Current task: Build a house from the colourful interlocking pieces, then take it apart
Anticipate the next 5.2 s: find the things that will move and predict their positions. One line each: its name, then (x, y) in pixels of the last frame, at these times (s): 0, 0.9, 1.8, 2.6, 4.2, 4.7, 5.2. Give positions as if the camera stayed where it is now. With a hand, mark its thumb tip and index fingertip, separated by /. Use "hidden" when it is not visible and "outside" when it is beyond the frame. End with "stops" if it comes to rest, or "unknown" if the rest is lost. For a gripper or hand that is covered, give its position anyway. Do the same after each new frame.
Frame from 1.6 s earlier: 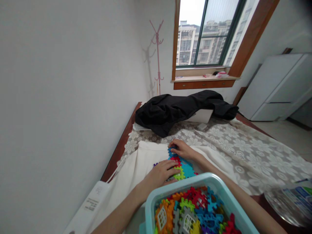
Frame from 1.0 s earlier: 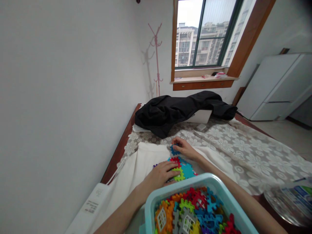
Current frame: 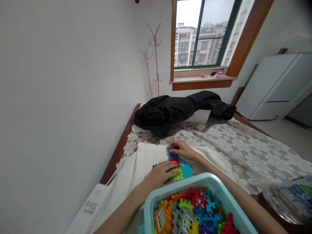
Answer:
multicoloured interlocking house panel: (179, 168) (179, 168) (179, 168) (168, 170) (179, 149) stops
blue square window piece: (174, 150) (171, 153) (173, 148) (183, 163) (187, 159) stops
purple square frame piece: (154, 166) (154, 166) (160, 168) (158, 165) (157, 187) stops
left hand: (177, 183)/(181, 175) (176, 184)/(180, 174) (171, 177)/(163, 153) (164, 169)/(164, 159) (172, 142)/(174, 141) (175, 144)/(176, 143) (176, 146)/(178, 144)
right hand: (170, 152)/(169, 149) (170, 154)/(167, 151) (171, 148)/(168, 146) (179, 167)/(178, 163) (185, 159)/(188, 154) unknown

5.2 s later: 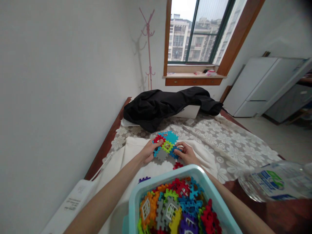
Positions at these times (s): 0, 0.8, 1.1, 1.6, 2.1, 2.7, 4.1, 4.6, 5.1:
multicoloured interlocking house panel: (164, 144) (163, 142) (154, 133) (157, 136) (158, 139) (159, 140) (163, 140) stops
blue square window piece: (175, 152) (168, 140) (166, 136) (169, 141) (169, 144) (170, 144) (175, 143) stops
red square window piece: (178, 166) (178, 166) (178, 166) (178, 167) (183, 163) (173, 156) stops
left hand: (165, 140)/(167, 138) (161, 138)/(166, 137) (150, 132)/(157, 130) (152, 134)/(160, 131) (153, 135)/(159, 131) (155, 140)/(160, 134) (160, 142)/(166, 137) (160, 142)/(168, 139) (161, 142)/(169, 139)

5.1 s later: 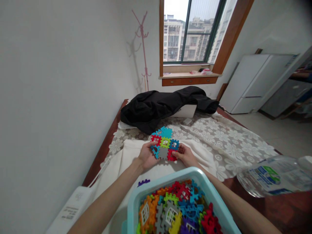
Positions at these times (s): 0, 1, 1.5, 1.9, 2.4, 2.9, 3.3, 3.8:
multicoloured interlocking house panel: (162, 141) (162, 142) (161, 141) (161, 142) (162, 145) (163, 146) stops
blue square window piece: (174, 144) (174, 147) (172, 146) (172, 148) (173, 152) (173, 154) (174, 156) (174, 156)
red square window piece: (172, 155) (169, 157) (168, 156) (168, 158) (167, 162) (167, 163) (168, 165) (168, 165)
yellow square piece: (175, 223) (175, 223) (175, 223) outside (189, 141) (183, 144) (180, 146) hidden
left hand: (159, 143)/(167, 140) (155, 138)/(168, 138) (155, 138)/(165, 137) (156, 138)/(165, 137) (157, 139)/(168, 141) stops
right hand: (172, 152)/(175, 150) (172, 150)/(172, 148) (188, 181)/(186, 181) outside/(175, 225) (190, 143)/(190, 140) (183, 146)/(186, 138) (183, 145)/(186, 144) unknown

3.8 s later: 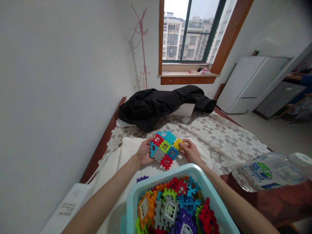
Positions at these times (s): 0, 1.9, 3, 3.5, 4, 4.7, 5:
multicoloured interlocking house panel: (163, 145) hidden (163, 146) (163, 146) (163, 146) (165, 141) (167, 138)
blue square window piece: (173, 153) hidden (172, 155) (172, 155) (172, 154) (174, 146) (175, 145)
red square window piece: (166, 162) hidden (165, 164) (165, 163) (166, 163) (169, 155) (170, 154)
yellow square piece: hidden (177, 147) (177, 147) (178, 146) (178, 146) (178, 138) (180, 136)

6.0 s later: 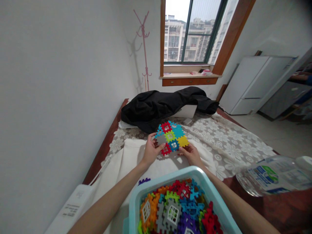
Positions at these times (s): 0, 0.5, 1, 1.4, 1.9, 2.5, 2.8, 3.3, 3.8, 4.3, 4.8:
multicoloured interlocking house panel: (170, 136) (172, 137) (173, 137) (172, 138) (173, 139) (174, 139) (185, 148) (195, 203) (187, 193) (182, 187) (185, 185)
blue square window piece: (174, 145) (173, 147) (172, 146) (172, 149) (173, 150) (177, 147) (197, 132) (190, 176) (190, 165) (190, 156) (195, 160)
red square window piece: (166, 150) (163, 147) (164, 146) (162, 148) (163, 150) (162, 144) (171, 129) (175, 180) (180, 160) (181, 164) (181, 165)
yellow square piece: (183, 141) (181, 146) (181, 147) (181, 150) (183, 151) (192, 148) (215, 135) (211, 182) (205, 173) (194, 169) (203, 165)
left hand: (166, 144)/(158, 135) (164, 144)/(159, 135) (163, 141)/(158, 136) (160, 139)/(157, 139) (159, 141)/(161, 136) (159, 140)/(159, 136) (165, 142)/(161, 148) (187, 226)/(182, 206) (185, 176)/(173, 157) (189, 180)/(179, 163) (195, 188)/(182, 169)
right hand: (180, 147)/(180, 144) (185, 143)/(185, 143) (184, 143)/(184, 144) (185, 143)/(187, 141) (188, 143)/(186, 140) (192, 144)/(191, 141) (205, 150)/(207, 152) outside/(202, 190) (206, 222)/(182, 169) (185, 187)/(183, 168) (187, 176)/(192, 169)

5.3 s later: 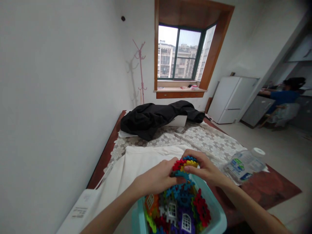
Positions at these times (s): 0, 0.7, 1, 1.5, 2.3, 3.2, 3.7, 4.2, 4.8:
multicoloured interlocking house panel: (180, 177) (173, 168) (175, 162) (179, 168) (175, 165) (179, 183) (182, 202) (175, 208) (161, 146)
blue square window piece: (189, 159) (196, 183) (183, 191) (181, 203) (181, 203) hidden hidden hidden hidden
red square window piece: (178, 166) (182, 184) (173, 187) (171, 191) (171, 191) hidden hidden hidden hidden
yellow square piece: (190, 164) (194, 190) (185, 225) (185, 225) (185, 225) (185, 225) hidden hidden hidden
light blue tub of pieces: (178, 202) (178, 202) (178, 202) (178, 202) (178, 202) (178, 202) (181, 203) (177, 211) (163, 150)
left hand: (185, 182)/(185, 171) (178, 175)/(173, 170) (182, 165)/(175, 162) (184, 166)/(177, 167) (179, 168)/(176, 159) (182, 191)/(181, 178) (182, 199)/(186, 189) (144, 219)/(136, 190) (145, 143)/(141, 140)
right hand: (184, 167)/(184, 164) (190, 186)/(190, 183) (181, 194)/(179, 175) (179, 182)/(179, 182) (184, 206)/(181, 190) (189, 198)/(182, 197) (197, 181)/(188, 176) (212, 197)/(203, 178) (184, 141)/(181, 137)

